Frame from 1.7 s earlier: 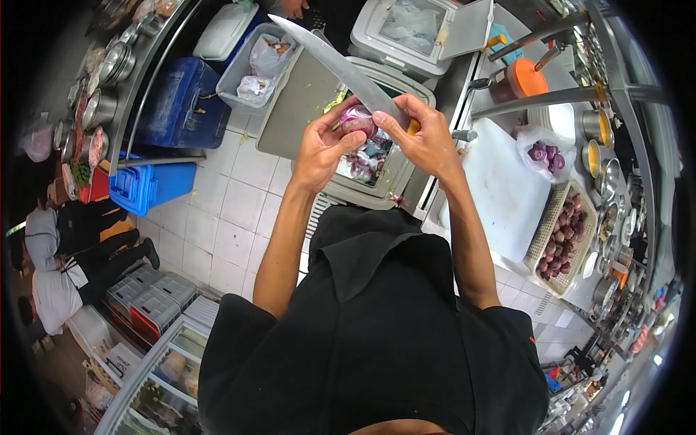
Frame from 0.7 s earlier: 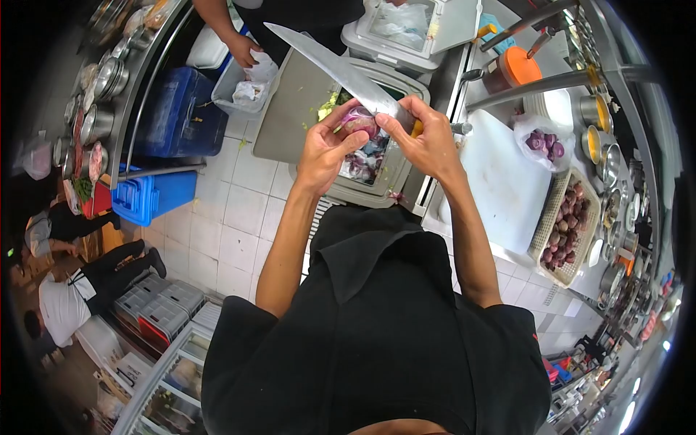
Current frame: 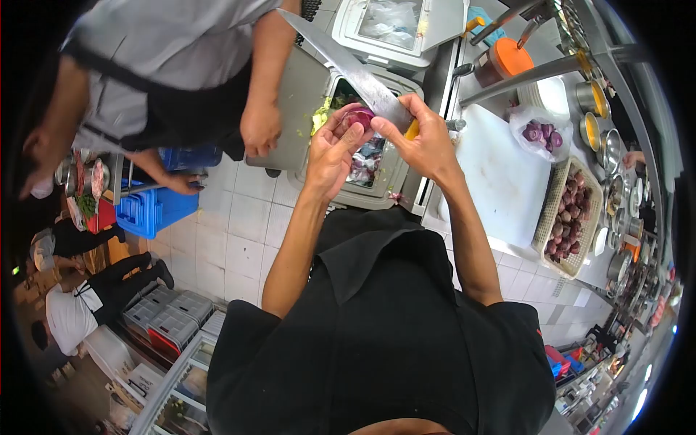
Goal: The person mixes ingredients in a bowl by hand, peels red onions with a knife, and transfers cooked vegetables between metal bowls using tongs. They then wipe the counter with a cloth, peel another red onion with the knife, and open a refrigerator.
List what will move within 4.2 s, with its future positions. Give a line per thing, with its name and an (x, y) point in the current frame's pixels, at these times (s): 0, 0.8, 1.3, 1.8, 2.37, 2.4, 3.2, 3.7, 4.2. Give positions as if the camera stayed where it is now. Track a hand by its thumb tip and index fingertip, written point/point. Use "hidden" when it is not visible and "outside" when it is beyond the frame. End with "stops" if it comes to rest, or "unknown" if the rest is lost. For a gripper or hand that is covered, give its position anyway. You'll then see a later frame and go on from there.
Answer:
large knife with yellow-orange handle: (368, 87) (382, 88) (366, 113) (434, 182) (502, 211) (502, 211) (494, 183) (527, 171) (527, 171)
peeled purple onion: (357, 122) (351, 118) (282, 142) (538, 154) hidden hidden hidden hidden hidden
unpeeled red onion: hidden hidden hidden hidden hidden hidden (464, 173) (497, 184) hidden
left hand: (360, 122)/(359, 103) (361, 124)/(348, 104) (291, 140)/(275, 133) (539, 165)/(542, 144) (570, 198)/(570, 185) (569, 209)/(568, 197) (479, 185)/(482, 163) (500, 196)/(512, 173) (543, 191)/(544, 168)
right hand: (376, 119)/(395, 112) (385, 113)/(399, 119) (362, 129)/(383, 127) (438, 190)/(440, 186) (507, 223)/(502, 215) (507, 222)/(503, 214) (501, 193)/(505, 189) (553, 246)/(554, 243) (565, 315)/(563, 316)

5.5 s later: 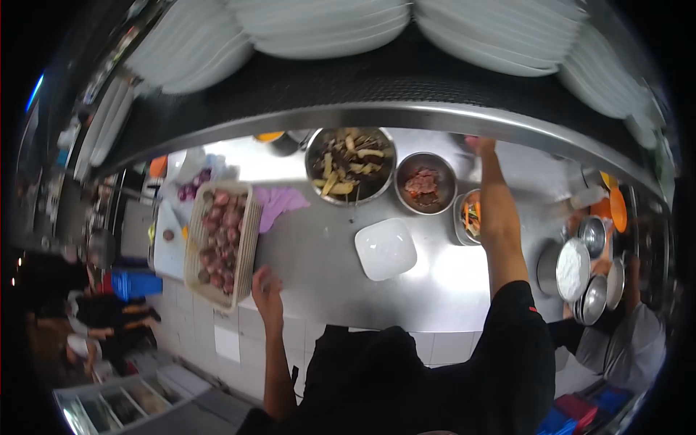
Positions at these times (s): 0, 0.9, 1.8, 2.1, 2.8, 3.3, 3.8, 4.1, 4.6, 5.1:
steel colander: (350, 164) (346, 163) (271, 196) (278, 198) (280, 199) (253, 197) (240, 205) (240, 205) (258, 201) (259, 208)
metal tongs: (357, 196) (357, 196) (312, 230) (315, 240) (301, 226) (339, 200) (331, 194) (331, 194) hidden hidden
small steel mixing bowl: (465, 142) (317, 239) stops
cooked eggplant strips: (350, 163) (345, 167) (276, 208) (283, 211) (292, 208) (266, 205) (254, 212) (254, 212) (269, 211) (273, 219)
left hand: (276, 274)/(267, 266) (319, 145)/(314, 147) (249, 191)/(247, 205) (256, 195)/(252, 210) (254, 193)/(252, 197) (229, 194)/(228, 197) (218, 201)/(218, 204) (218, 201)/(217, 202) (225, 204)/(226, 200) (224, 216)/(220, 215)
right hand: (478, 116)/(476, 118) (337, 250)/(350, 253) (323, 245)/(336, 239) (330, 256)/(342, 248) (321, 242)/(332, 221) (341, 211)/(351, 197) (293, 255)/(301, 244) (291, 254)/(295, 248) (378, 325)/(385, 325) (390, 207)/(406, 191)

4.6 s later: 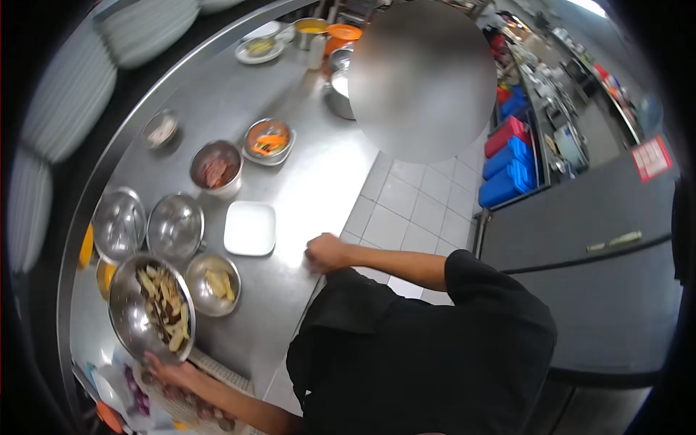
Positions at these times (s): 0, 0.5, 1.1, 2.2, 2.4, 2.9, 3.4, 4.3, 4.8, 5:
steel colander: (152, 309) (163, 315) (165, 319) (164, 305) (166, 301) (163, 302) (164, 297) (151, 295) (163, 285) (153, 298)
metal tongs: hidden hidden (178, 235) (207, 263) (193, 258) (220, 269) (214, 261) (216, 259) (204, 271) (213, 265)
cooked eggplant strips: (165, 306) (182, 308) (183, 307) (186, 295) (188, 292) (191, 297) (196, 297) (198, 291) (210, 290) (218, 289)
left hand: (145, 347)/(147, 352) (158, 358)/(159, 366) (171, 351)/(183, 358) (167, 335)/(181, 344) (166, 334)/(181, 345) (165, 334)/(178, 345) (158, 327)/(172, 340) (148, 326)/(163, 340) (166, 320)/(175, 335) (156, 332)/(170, 347)
right hand: (316, 264)/(319, 257) (213, 199)/(209, 179) (187, 244)/(190, 226) (214, 267)/(222, 251) (198, 262)/(208, 245) (226, 269)/(234, 253) (221, 267)/(232, 252) (223, 263)/(230, 246) (211, 279)/(203, 265) (219, 271)/(210, 258)

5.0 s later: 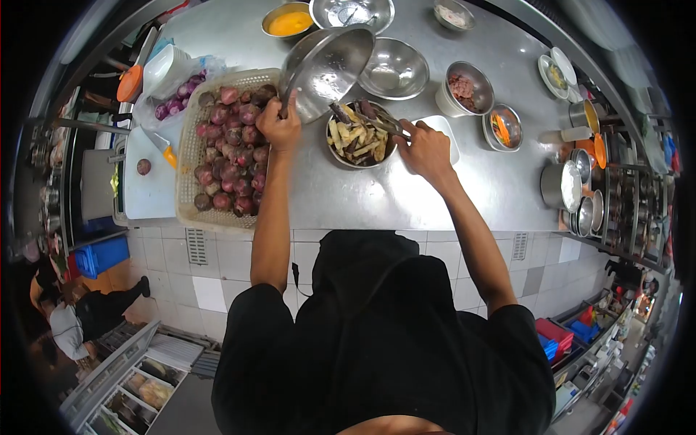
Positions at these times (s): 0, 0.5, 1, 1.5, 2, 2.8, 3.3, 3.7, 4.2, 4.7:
steel colander: (329, 73) (355, 89) (380, 19) (420, 31) (398, 51) (384, 54) stops
metal tongs: (383, 123) (388, 129) (388, 148) (417, 151) (406, 74) (402, 65) stops
small steel mixing bowl: (361, 136) (361, 136) (361, 136) (361, 136) (361, 136) (361, 136) (367, 141) (489, 103) (532, 76) (532, 76)
cooked eggplant strips: (360, 135) (360, 135) (360, 135) (360, 135) (360, 135) (360, 135) (363, 141) (486, 103) (532, 76) (532, 76)
steel bowl of raw meat: (470, 88) (470, 88) (470, 88) (470, 88) (470, 88) (467, 79) (540, 95) (568, 106) stops
white plastic tub: (448, 103) (448, 103) hidden hidden hidden hidden (521, 100) (549, 110) stops
left hand: (293, 90)/(283, 111) (310, 90)/(293, 108) (343, 22)/(334, 40) (387, 45)/(388, 48) (367, 50)/(363, 44) (318, 154)/(301, 146) (345, 158)/(325, 149) (469, 103)/(455, 86) (518, 79)/(501, 68) (499, 92)/(487, 82)
right hand: (397, 136)/(404, 121) (411, 142)/(417, 131) (413, 162)/(419, 148) (445, 166)/(452, 152) (433, 86)/(445, 76) (474, 95)/(467, 93) (544, 99)/(538, 97) (553, 126)/(544, 124) (545, 185)/(538, 183) (569, 111)/(563, 114)

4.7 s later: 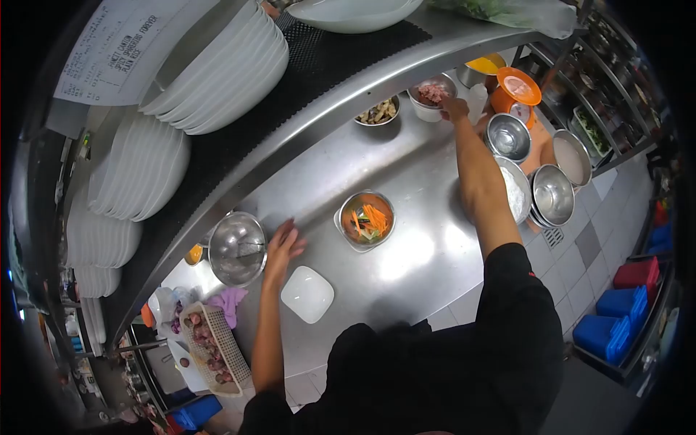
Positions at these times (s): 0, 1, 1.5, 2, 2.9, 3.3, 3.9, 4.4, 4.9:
steel bowl of raw meat: (432, 91) (426, 92) (450, 89) (437, 94) (366, 163) stops
left hand: (293, 229)/(291, 218) (328, 200)/(331, 192) (294, 235)/(300, 223) (204, 323)/(211, 287) (220, 356)/(233, 334) (199, 397)/(197, 370) (187, 406)/(180, 374) (226, 352)/(235, 339) (224, 321)/(230, 311)
right hand: (442, 92)/(443, 101) (442, 91)/(441, 97) (437, 92)/(440, 76) (442, 96)/(448, 93) (266, 351)/(270, 340) (212, 386)/(211, 380) (199, 378)/(202, 377) (242, 317)/(244, 311) (225, 310)/(230, 309)

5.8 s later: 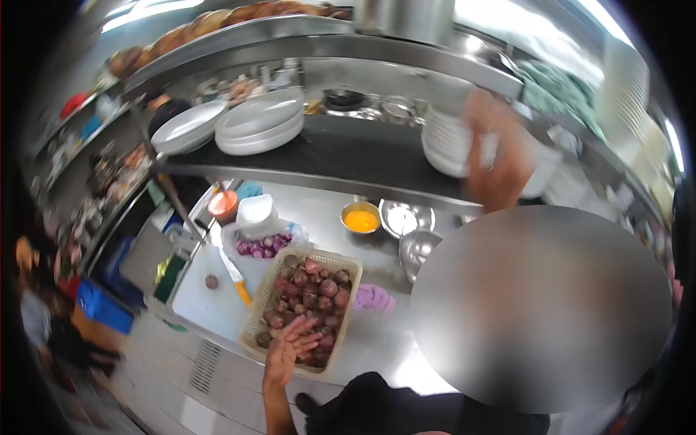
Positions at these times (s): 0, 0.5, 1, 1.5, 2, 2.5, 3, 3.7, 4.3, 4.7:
large knife with yellow-orange handle: (234, 273) (234, 273) (234, 273) (234, 273) (234, 273) (233, 273) (183, 273) (142, 250) (137, 241) (130, 241)
unpeeled red onion: (211, 282) (211, 282) (211, 282) (211, 282) (187, 284) (162, 286) (155, 287) (140, 263) (133, 251) (132, 252)
green towel: (560, 96) (583, 115) (444, 294) hidden hidden hidden hidden hidden hidden hidden
left hand: (277, 331)/(301, 314) (254, 295)/(295, 266) (437, 267)/(460, 261) (234, 274)/(238, 264) (215, 284)/(214, 271) (155, 277)/(167, 281) (150, 277)/(158, 279) (137, 257)/(141, 257) (134, 243)/(134, 248) (132, 237)/(135, 249)
right hand: (474, 122)/(480, 109) (605, 103)/(607, 106) (484, 283)/(502, 258) (595, 50)/(596, 40) (339, 255)/(349, 240) (239, 291)/(245, 275) (177, 283)/(190, 292) (133, 262)/(150, 263) (130, 254)/(146, 255) (127, 254)/(140, 249)

